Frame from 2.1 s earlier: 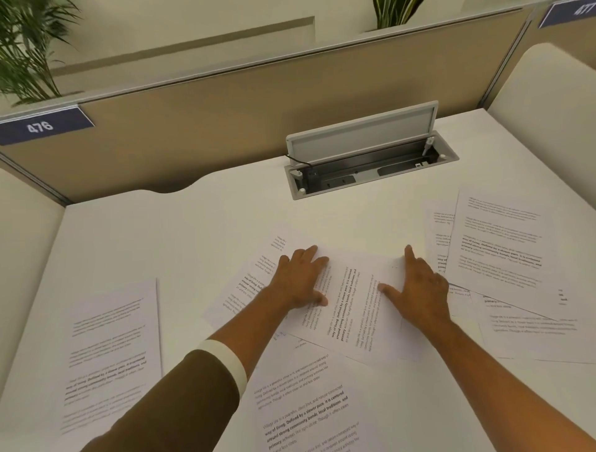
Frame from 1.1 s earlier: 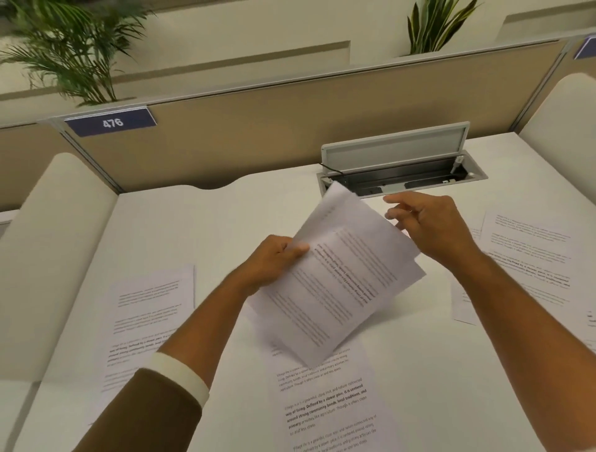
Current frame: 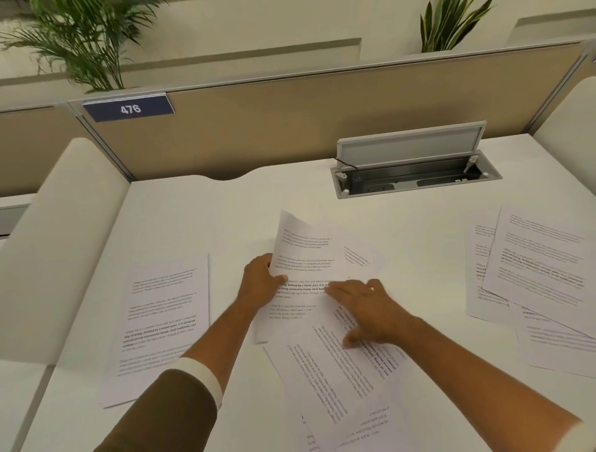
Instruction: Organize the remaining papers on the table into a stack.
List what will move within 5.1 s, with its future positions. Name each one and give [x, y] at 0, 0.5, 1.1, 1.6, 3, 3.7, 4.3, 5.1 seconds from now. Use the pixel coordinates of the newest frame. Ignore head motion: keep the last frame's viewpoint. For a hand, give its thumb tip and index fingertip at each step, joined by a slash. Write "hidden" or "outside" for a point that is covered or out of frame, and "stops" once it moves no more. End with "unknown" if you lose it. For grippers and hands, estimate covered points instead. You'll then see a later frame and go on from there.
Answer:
bunch of printed sheets: [326, 317] [325, 320] [333, 321] [345, 297] [349, 371] [367, 279] [354, 304] [345, 281]
left hand: [288, 279]/[278, 261] [291, 289]/[267, 255] [292, 292]/[267, 261] [281, 297]/[271, 291] [314, 344]/[299, 326] [306, 260]/[299, 244] [306, 279]/[299, 264] [289, 287]/[296, 274]
right hand: [344, 345]/[328, 287] [344, 339]/[333, 305] [347, 335]/[336, 314] [370, 289]/[372, 270] [355, 352]/[375, 311] [378, 261]/[383, 236] [372, 285]/[378, 244] [363, 282]/[365, 263]

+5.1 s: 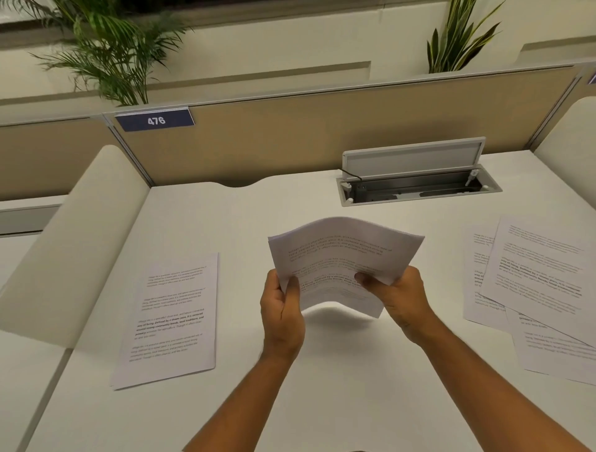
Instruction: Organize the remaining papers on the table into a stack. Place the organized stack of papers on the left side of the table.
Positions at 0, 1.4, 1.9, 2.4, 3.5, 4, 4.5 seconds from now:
bunch of printed sheets: [339, 267] [209, 304] [199, 317] [191, 316] [164, 322] stops
bunch of printed sheets: [538, 291] [538, 291] [538, 291] [538, 291] [538, 291] [528, 290] [483, 290]
left hand: [290, 277]/[297, 265] [133, 320]/[143, 294] [126, 336]/[137, 321] [182, 308]/[160, 295] [435, 283]/[410, 254] [501, 314]/[488, 282] [460, 280]/[436, 271]
right hand: [358, 276]/[361, 259] [223, 296]/[227, 271] [202, 310]/[210, 290] [233, 298]/[247, 271] [505, 292]/[540, 277] [575, 300]/outside [505, 298]/[536, 305]

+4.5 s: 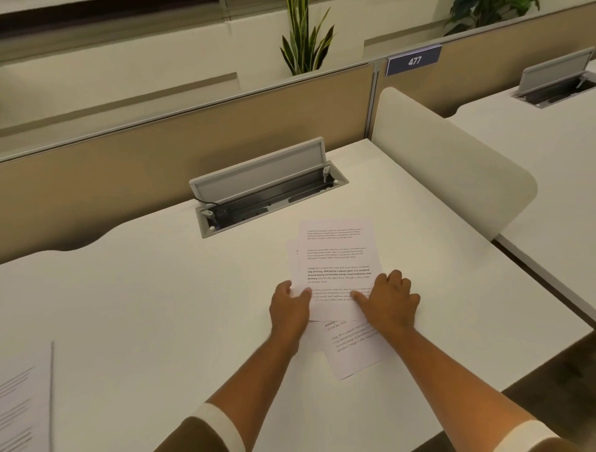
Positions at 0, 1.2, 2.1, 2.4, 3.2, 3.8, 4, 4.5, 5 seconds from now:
bunch of printed sheets: [339, 287] [325, 295] [228, 297] [235, 297] [177, 302] [55, 374] [18, 412] outside outside
left hand: [308, 289]/[292, 283] [290, 274]/[296, 269] [185, 296]/[173, 276] [196, 306]/[195, 287] [126, 332]/[133, 323] outside outside outside outside
right hand: [353, 290]/[381, 287] [347, 276]/[376, 266] [258, 270]/[276, 233] [263, 283]/[266, 266] [228, 295]/[229, 278] [114, 346]/[115, 315] [82, 371]/[84, 341] [26, 422]/[34, 389] outside/[50, 422]

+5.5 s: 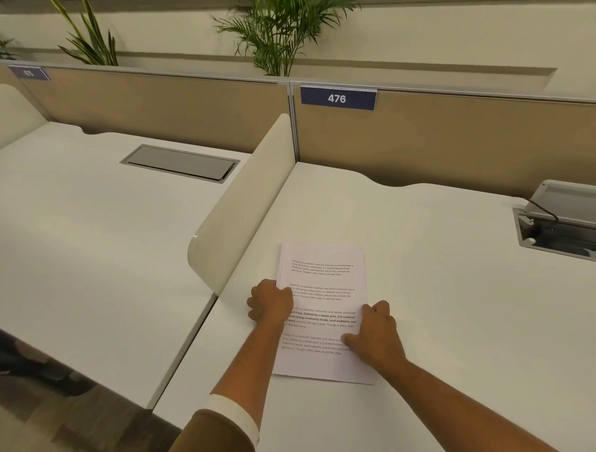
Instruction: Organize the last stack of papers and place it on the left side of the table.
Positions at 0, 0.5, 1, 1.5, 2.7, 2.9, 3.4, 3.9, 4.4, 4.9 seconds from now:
bunch of printed sheets: [322, 312] [337, 308] [427, 272] outside outside outside outside outside outside outside
neat stack of printed paper: hidden hidden [427, 272] outside outside outside outside outside outside outside
left hand: [285, 291]/[283, 291] [310, 286]/[310, 276] [369, 262]/[375, 251] [543, 303]/[564, 298] outside [585, 343]/outside [560, 339]/[564, 322] [558, 346]/[569, 332] [547, 350]/[568, 337] [562, 335]/[595, 338]
right hand: [342, 335]/[360, 323] [351, 322]/[365, 314] [484, 264]/[468, 255] outside outside outside outside outside outside outside

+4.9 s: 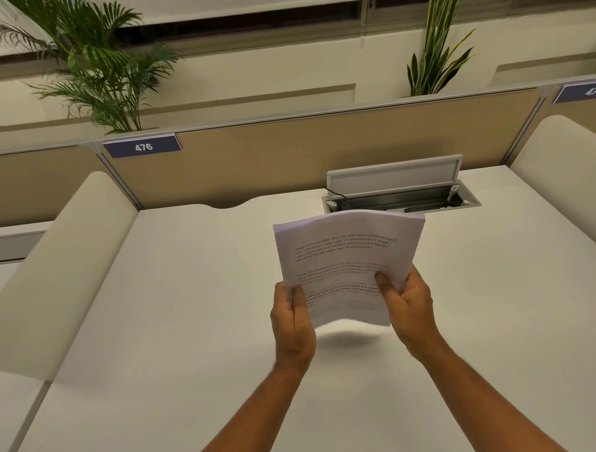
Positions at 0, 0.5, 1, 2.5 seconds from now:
bunch of printed sheets: [345, 267] [341, 279] [310, 287] [185, 259]
neat stack of printed paper: [345, 267] [341, 279] [310, 287] [185, 259]
left hand: [296, 287]/[306, 281] [298, 306]/[308, 298] [262, 299]/[274, 303] [149, 261]/[145, 253]
right hand: [380, 273]/[382, 258] [372, 293]/[373, 278] [341, 283]/[350, 261] [208, 249]/[215, 244]

